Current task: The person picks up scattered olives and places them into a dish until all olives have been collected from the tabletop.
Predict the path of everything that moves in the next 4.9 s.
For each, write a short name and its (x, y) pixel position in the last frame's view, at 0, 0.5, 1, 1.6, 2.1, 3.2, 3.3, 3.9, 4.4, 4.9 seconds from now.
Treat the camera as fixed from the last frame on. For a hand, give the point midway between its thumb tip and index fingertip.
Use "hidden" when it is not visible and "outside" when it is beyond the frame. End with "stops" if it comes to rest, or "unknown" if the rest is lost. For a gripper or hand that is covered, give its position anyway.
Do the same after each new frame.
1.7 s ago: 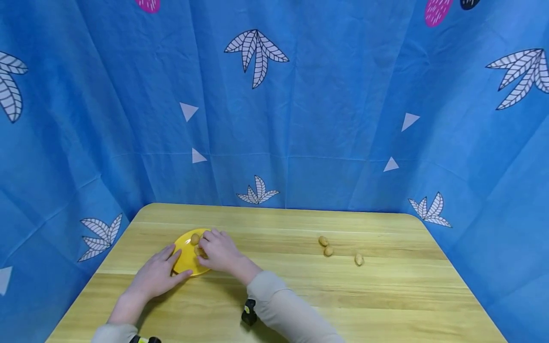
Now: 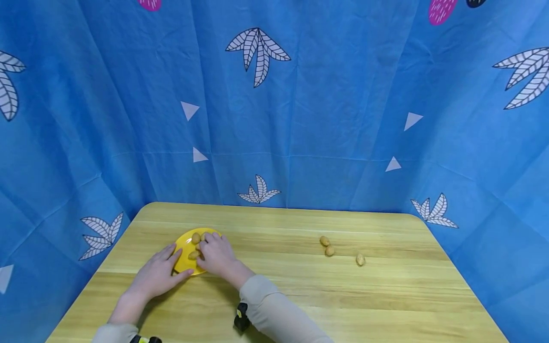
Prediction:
right hand: (203, 253) (209, 252) (224, 250) (247, 250) (278, 244) (332, 246) (332, 247) (331, 250) stops

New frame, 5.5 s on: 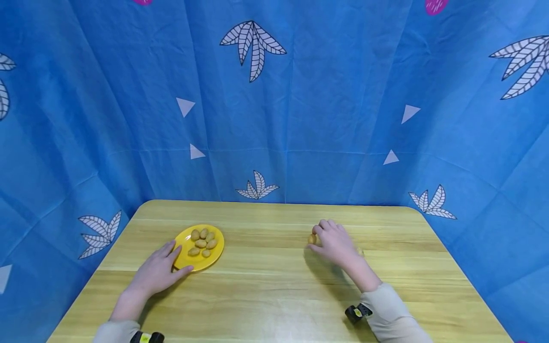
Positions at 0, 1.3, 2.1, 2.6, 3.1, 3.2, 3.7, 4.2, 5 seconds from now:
tan olive: (312, 239) (250, 241) (212, 250) (201, 256) (194, 258) stops
right hand: (312, 242) (252, 243) (214, 251) (203, 256) (202, 257) (203, 257) (209, 253) (226, 249) (270, 237)

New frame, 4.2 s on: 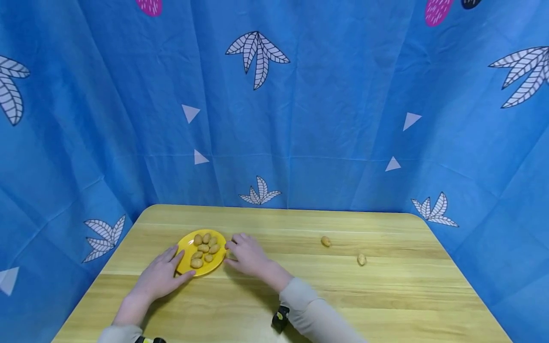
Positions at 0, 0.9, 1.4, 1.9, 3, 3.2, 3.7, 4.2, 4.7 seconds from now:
tan olive: (326, 241) (326, 241) hidden hidden (326, 240) (325, 241) (322, 241) (311, 239) (293, 241)
right hand: (228, 254) (272, 242) (296, 236) (312, 235) (327, 239) (327, 240) (324, 241) (313, 240) (296, 243)

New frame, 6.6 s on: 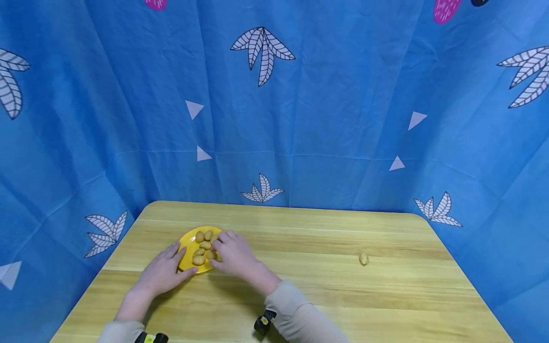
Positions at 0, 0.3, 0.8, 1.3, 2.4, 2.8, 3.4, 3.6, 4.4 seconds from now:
tan olive: (210, 254) (203, 254) (197, 249) stops
right hand: (216, 255) (209, 255) (201, 249) (199, 240) (200, 245) (203, 243) (221, 240) (229, 239) (265, 237)

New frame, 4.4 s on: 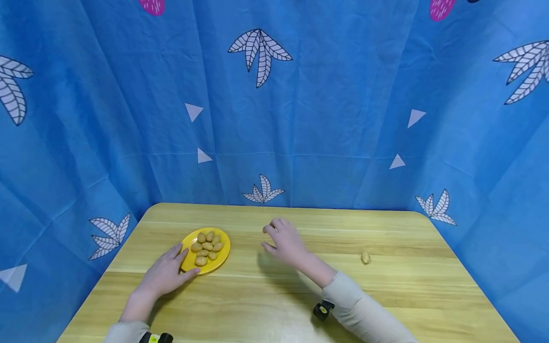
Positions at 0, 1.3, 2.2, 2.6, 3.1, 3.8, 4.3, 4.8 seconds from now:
tan olive: (365, 257) (365, 257) (365, 257) (365, 257) (365, 255) (348, 253) (334, 248) (314, 241)
right hand: (265, 237) (352, 240) (368, 249) (365, 253) (364, 255) (348, 253) (333, 249) (314, 243)

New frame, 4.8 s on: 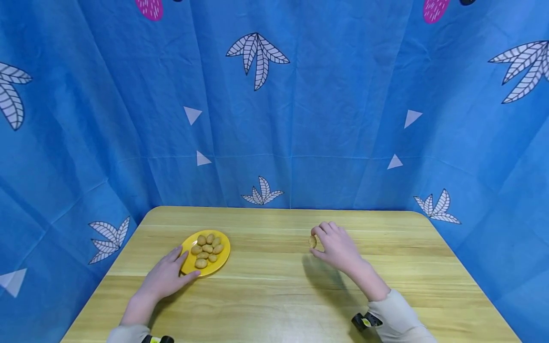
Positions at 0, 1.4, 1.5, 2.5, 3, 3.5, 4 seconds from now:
tan olive: (313, 242) (253, 259) (250, 259) (213, 259) (198, 254) (195, 255) (193, 253)
right hand: (313, 244) (255, 259) (252, 260) (216, 260) (202, 255) (197, 255) (196, 254)

